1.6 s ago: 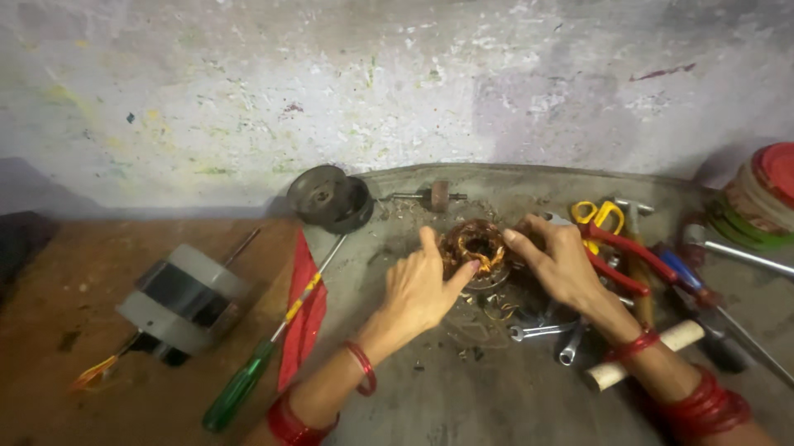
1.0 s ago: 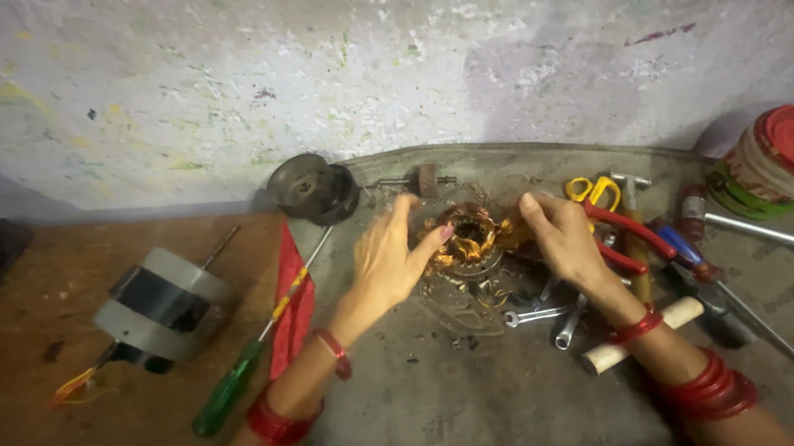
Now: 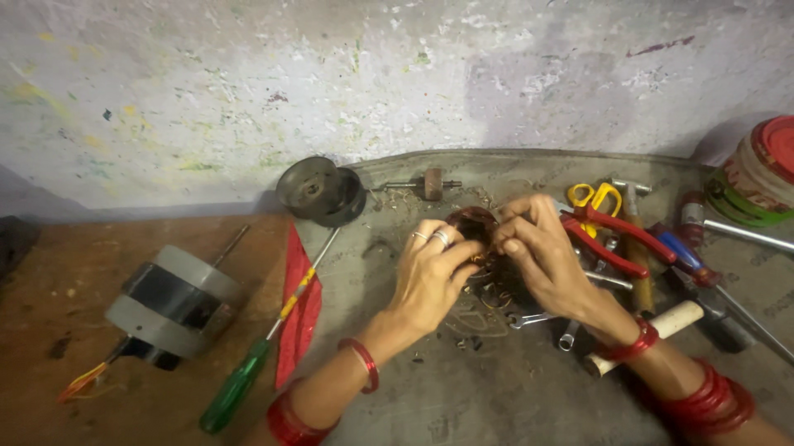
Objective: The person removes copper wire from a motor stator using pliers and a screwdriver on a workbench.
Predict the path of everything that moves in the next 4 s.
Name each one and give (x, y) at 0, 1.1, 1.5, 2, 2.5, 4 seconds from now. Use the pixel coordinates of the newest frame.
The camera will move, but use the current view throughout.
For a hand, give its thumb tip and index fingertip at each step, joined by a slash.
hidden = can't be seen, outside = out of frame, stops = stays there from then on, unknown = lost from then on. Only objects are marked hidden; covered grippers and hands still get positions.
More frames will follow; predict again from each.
motor stator with copper windings: (474, 238) (477, 241) (480, 244) (491, 235) (485, 247) (481, 249)
left hand: (476, 267)/(478, 248) (459, 263)/(457, 249) (459, 294)/(475, 236) (469, 258)/(457, 206) (464, 246)/(455, 201) (454, 234)/(459, 208)
right hand: (501, 244)/(502, 241) (496, 286)/(485, 230) (504, 276)/(485, 207) (528, 216)/(530, 198) (520, 217)/(510, 203) (522, 224)/(515, 228)

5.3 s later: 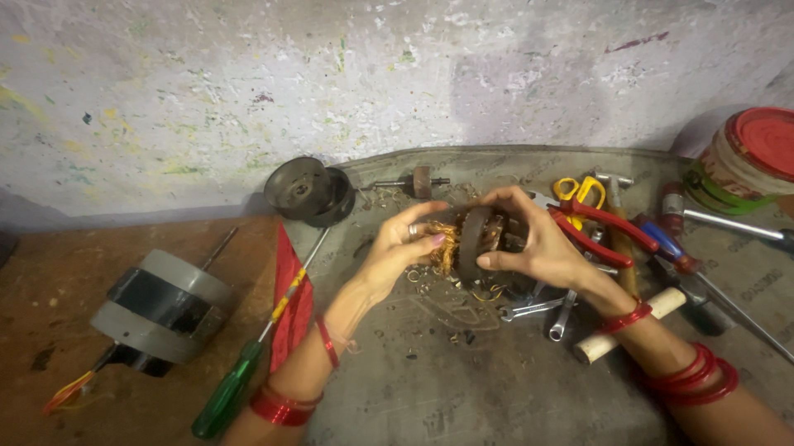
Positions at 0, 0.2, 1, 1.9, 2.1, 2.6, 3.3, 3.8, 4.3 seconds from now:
motor stator with copper windings: (475, 244) (473, 241) (476, 240) (490, 252) (485, 255) (464, 249) (474, 251) (472, 247) (459, 237)
left hand: (442, 240)/(444, 209) (457, 263)/(446, 207) (440, 242)/(428, 199) (472, 273)/(470, 234) (487, 295)/(472, 238) (483, 274)/(459, 219) (457, 238)/(452, 229) (477, 247)/(460, 229) (442, 225)/(434, 214)
right hand: (480, 264)/(481, 205) (480, 265)/(477, 201) (470, 275)/(476, 207) (498, 296)/(489, 243) (515, 287)/(497, 252) (480, 265)/(474, 241) (490, 236)/(482, 230) (488, 232)/(484, 229) (486, 240)/(486, 223)

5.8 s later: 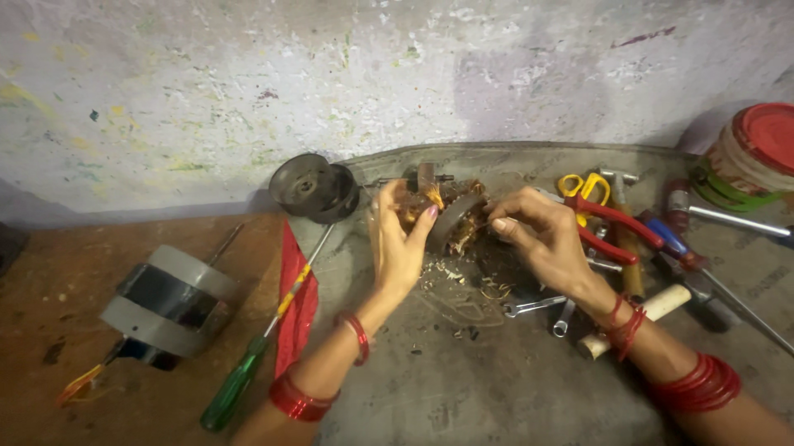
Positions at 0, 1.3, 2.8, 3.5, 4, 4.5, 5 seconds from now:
left hand: (431, 210)/(402, 184) (469, 249)/(466, 210) (469, 253)/(468, 210) (477, 257)/(477, 215) (470, 250)/(473, 205) (455, 240)/(452, 194) (462, 250)/(457, 195)
right hand: (497, 224)/(495, 217) (494, 229)/(494, 201) (484, 235)/(490, 213) (489, 228)/(493, 218) (543, 181)/(547, 160) (511, 218)/(513, 205) (507, 218)/(505, 188)

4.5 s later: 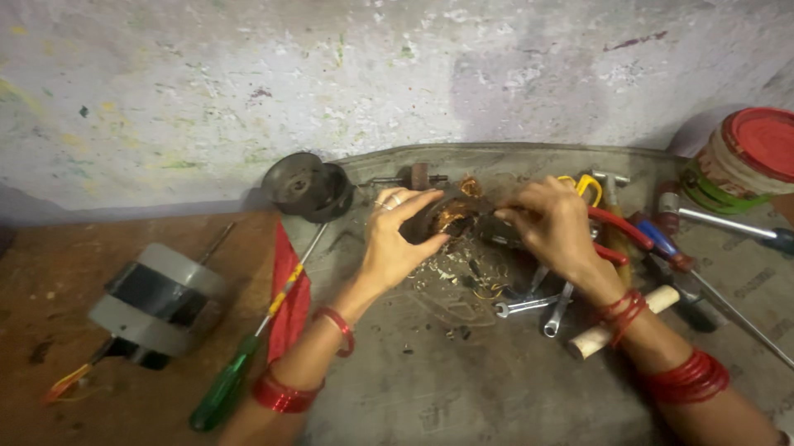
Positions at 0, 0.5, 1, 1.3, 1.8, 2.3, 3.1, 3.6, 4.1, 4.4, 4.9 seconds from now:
motor stator with copper windings: (440, 221) (444, 221) (452, 229) (456, 231) (453, 223) (455, 226) (461, 240) (461, 240) (459, 232) (452, 221) (460, 218)
left hand: (443, 238)/(439, 192) (450, 248)/(444, 194) (460, 265)/(458, 197) (460, 268)/(457, 203) (454, 242)/(451, 205) (449, 240)/(450, 208) (430, 229)/(398, 172) (441, 224)/(438, 223) (442, 232)/(419, 188) (459, 249)/(413, 176) (452, 227)/(452, 190)
right hand: (499, 216)/(500, 203) (494, 216)/(492, 186) (476, 244)/(479, 219) (481, 253)/(482, 229) (478, 245)/(476, 220) (481, 244)/(482, 223) (489, 242)/(486, 217) (485, 240)/(482, 215) (482, 236)/(483, 215) (502, 209)/(495, 197) (689, 164)/(680, 154)

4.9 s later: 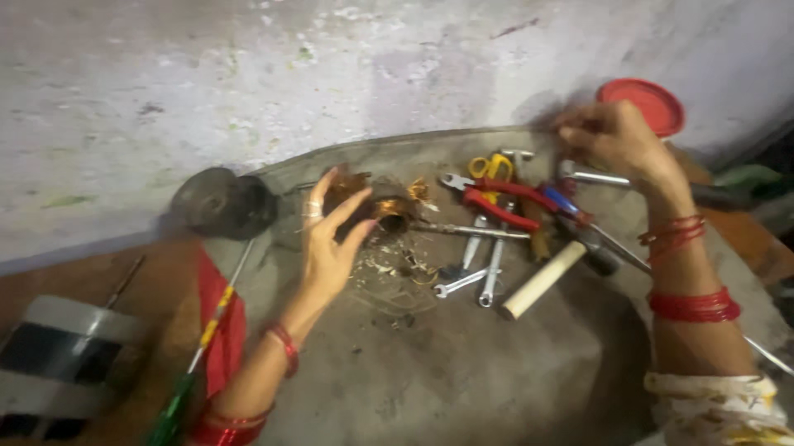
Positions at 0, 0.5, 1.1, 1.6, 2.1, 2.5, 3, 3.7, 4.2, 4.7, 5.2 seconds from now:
motor stator with copper windings: (378, 213) (379, 206) (370, 208) (372, 212) (350, 222) (365, 218) (364, 215) (372, 228) stops
long green-handled screwdriver: (198, 356) (198, 356) (198, 356) (198, 356) (198, 356) (198, 356) (176, 377) (486, 27) (529, 83) (524, 86) (522, 109)
steel chisel rod: (471, 230) (471, 230) (463, 229) (450, 232) (457, 230) (464, 227) stops
left hand: (373, 223)/(365, 187) (372, 228)/(359, 186) (366, 230)/(355, 188) (371, 234)/(358, 190) (360, 238)/(348, 196) (357, 241)/(344, 197) (363, 236)/(349, 190) (373, 232)/(368, 206) (390, 243)/(367, 212) stops
right hand: (565, 135)/(558, 127) (590, 209)/(588, 199) (529, 240)/(513, 231) (487, 236)/(457, 217) (390, 233)/(360, 218) (269, 300)/(256, 292) (195, 329)/(199, 324) (463, 40)/(444, 48) (521, 83)/(510, 95) (513, 103)/(499, 111) (505, 121)/(491, 129)

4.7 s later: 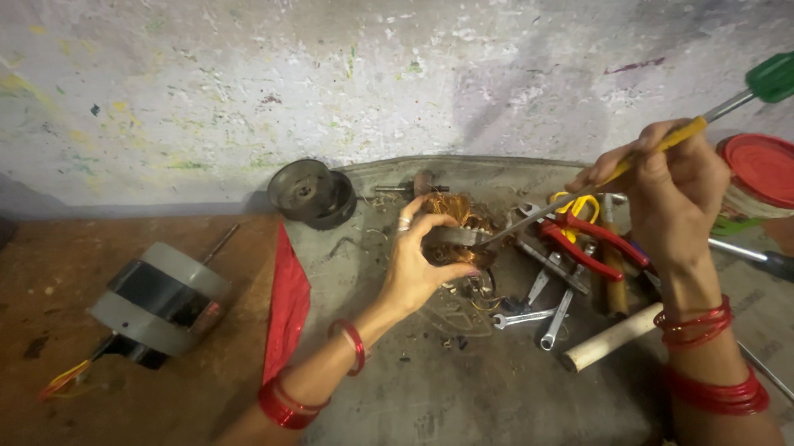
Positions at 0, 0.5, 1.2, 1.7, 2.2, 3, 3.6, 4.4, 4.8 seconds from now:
long green-handled screwdriver: (676, 136) (674, 163) (631, 127) (669, 176) (676, 184) (659, 156) (636, 133) (621, 131) (644, 130)
right hand: (656, 151)/(634, 156) (645, 171)/(625, 176) (616, 135)/(603, 145) (645, 176)/(628, 174) (652, 189)/(636, 180) (631, 164)/(617, 169) (622, 133)/(611, 148) (610, 139)/(600, 143) (629, 131)/(616, 141)

